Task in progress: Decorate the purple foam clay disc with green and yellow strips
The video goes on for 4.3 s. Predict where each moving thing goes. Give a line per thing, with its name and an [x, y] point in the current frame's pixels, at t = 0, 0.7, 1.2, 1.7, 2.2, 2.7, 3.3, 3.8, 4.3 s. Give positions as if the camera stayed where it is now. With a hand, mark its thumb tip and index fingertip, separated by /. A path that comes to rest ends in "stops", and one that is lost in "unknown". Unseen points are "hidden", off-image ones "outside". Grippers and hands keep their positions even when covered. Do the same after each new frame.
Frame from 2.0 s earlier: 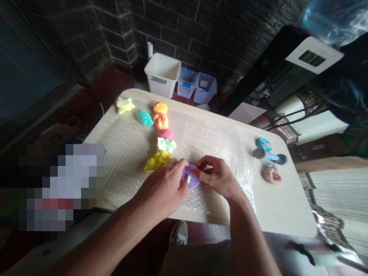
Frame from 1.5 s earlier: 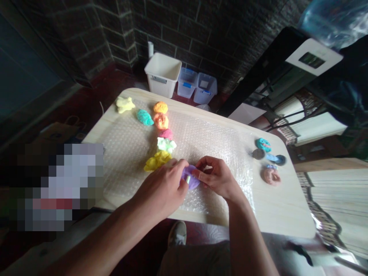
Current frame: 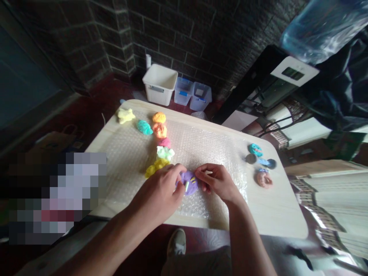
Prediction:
bright yellow clay lump: [156, 167] [161, 168] [151, 159] [161, 157] [171, 154] [174, 157] [170, 160] [168, 157] [172, 159]
left hand: [178, 181]/[187, 175] [159, 171]/[157, 163] [161, 163]/[160, 156] unknown
right hand: [194, 170]/[196, 176] [186, 151]/[184, 161] [168, 156]/[167, 152] [171, 158]/[168, 144] [183, 158]/[181, 161] [189, 165]/[185, 160] [184, 167]/[183, 169] [184, 164]/[181, 162] [186, 164]/[186, 162]

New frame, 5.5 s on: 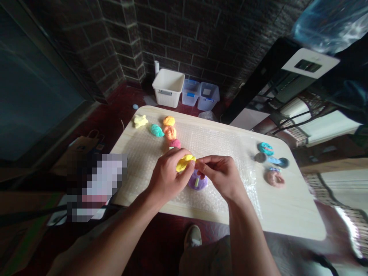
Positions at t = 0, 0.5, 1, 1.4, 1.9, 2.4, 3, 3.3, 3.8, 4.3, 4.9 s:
bright yellow clay lump: [185, 163] [184, 161] [180, 161] [179, 166] [178, 166] [178, 166] [178, 166] [178, 166] [178, 166] hidden hidden
left hand: [193, 160]/[192, 165] [192, 159]/[190, 164] [187, 160]/[187, 162] [182, 166]/[181, 168] [185, 163]/[183, 164] [188, 157]/[190, 162] [195, 156]/[200, 159] [195, 156]/[195, 157] [194, 154]/[191, 156] [198, 157]/[193, 159] [195, 153]/[194, 165]
right hand: [194, 165]/[193, 166] [196, 162]/[195, 164] [199, 162]/[198, 163] [209, 151]/[207, 149] [202, 154]/[205, 155] [206, 147]/[207, 163] [193, 161]/[192, 154] [192, 163]/[194, 149] [200, 154]/[199, 149] [198, 156]/[196, 152] [190, 164]/[189, 160]

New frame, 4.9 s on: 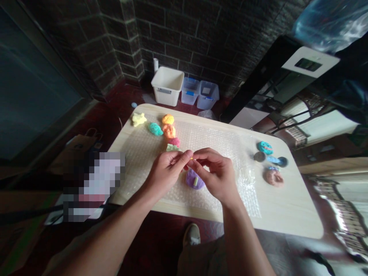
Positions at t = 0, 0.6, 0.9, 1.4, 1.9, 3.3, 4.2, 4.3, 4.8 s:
tiny yellow clay piece: [191, 159] [192, 158] [193, 158] [194, 157] hidden [193, 154] [192, 157] [193, 157] [198, 154]
left hand: [194, 152]/[193, 164] [196, 157]/[195, 155] [197, 158]/[195, 153] [196, 156]/[195, 158] [197, 157]/[195, 154] [196, 156]/[194, 159] [196, 157]/[194, 160] [195, 158]/[194, 160] [188, 152]/[190, 157]
right hand: [189, 163]/[189, 160] [193, 158]/[192, 155] [193, 157]/[192, 161] [193, 160]/[192, 157] [194, 157]/[193, 162] [193, 158]/[193, 158] [192, 161]/[191, 160] [192, 162]/[190, 160] [196, 155]/[196, 155]

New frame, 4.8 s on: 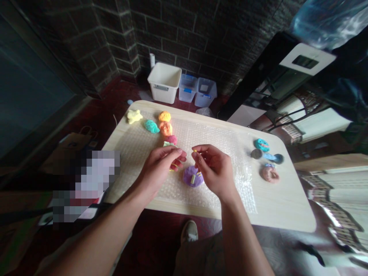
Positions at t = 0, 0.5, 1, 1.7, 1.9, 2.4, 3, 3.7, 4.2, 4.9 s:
tiny yellow clay piece: [195, 152] hidden hidden hidden hidden hidden hidden hidden [202, 152] [205, 164]
left hand: [184, 149]/[186, 155] [184, 151]/[186, 156] [185, 151]/[185, 158] [208, 143]/[211, 151] [192, 142]/[196, 149] [188, 142]/[192, 148] [187, 144]/[190, 150] [204, 150]/[204, 153] [209, 157]/[201, 156] [208, 156]/[206, 163]
right hand: [193, 153]/[192, 153] [204, 144]/[204, 149] [203, 144]/[204, 149] [220, 141]/[220, 147] [225, 137]/[217, 145] [213, 142]/[210, 141] [205, 148]/[205, 142] [204, 153]/[201, 141] [214, 146]/[213, 138] [214, 145]/[212, 139]

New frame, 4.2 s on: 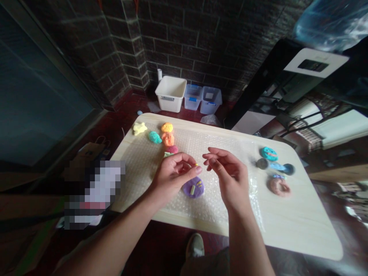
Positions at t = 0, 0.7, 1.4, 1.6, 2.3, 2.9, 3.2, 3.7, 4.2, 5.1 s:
tiny yellow clay piece: [197, 164] [202, 176] [206, 187] [206, 184] [202, 174] [200, 166] [200, 170] [200, 169] [200, 167] hidden
left hand: [204, 169]/[197, 168] [203, 169]/[203, 175] [211, 191]/[211, 189] [213, 189]/[208, 188] [199, 163]/[196, 168] [203, 169]/[202, 166] [205, 175]/[200, 171] [199, 164]/[202, 166] [204, 169]/[201, 168] [199, 163]/[196, 156]
right hand: [209, 159]/[209, 150] [209, 158]/[208, 151] [214, 155]/[212, 152] [214, 155]/[212, 153] [214, 155]/[212, 153] [213, 156]/[211, 154] [213, 155]/[211, 154] [213, 155]/[210, 154] [213, 155]/[210, 154] [199, 165]/[195, 162]

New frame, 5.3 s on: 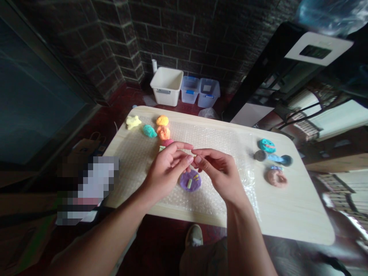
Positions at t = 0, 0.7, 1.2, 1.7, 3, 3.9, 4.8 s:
left hand: [195, 156]/[193, 149] [198, 158]/[198, 163] [201, 159]/[199, 162] [190, 152]/[191, 159] [197, 158]/[198, 164] [199, 164]/[199, 163] [197, 164]/[196, 162]

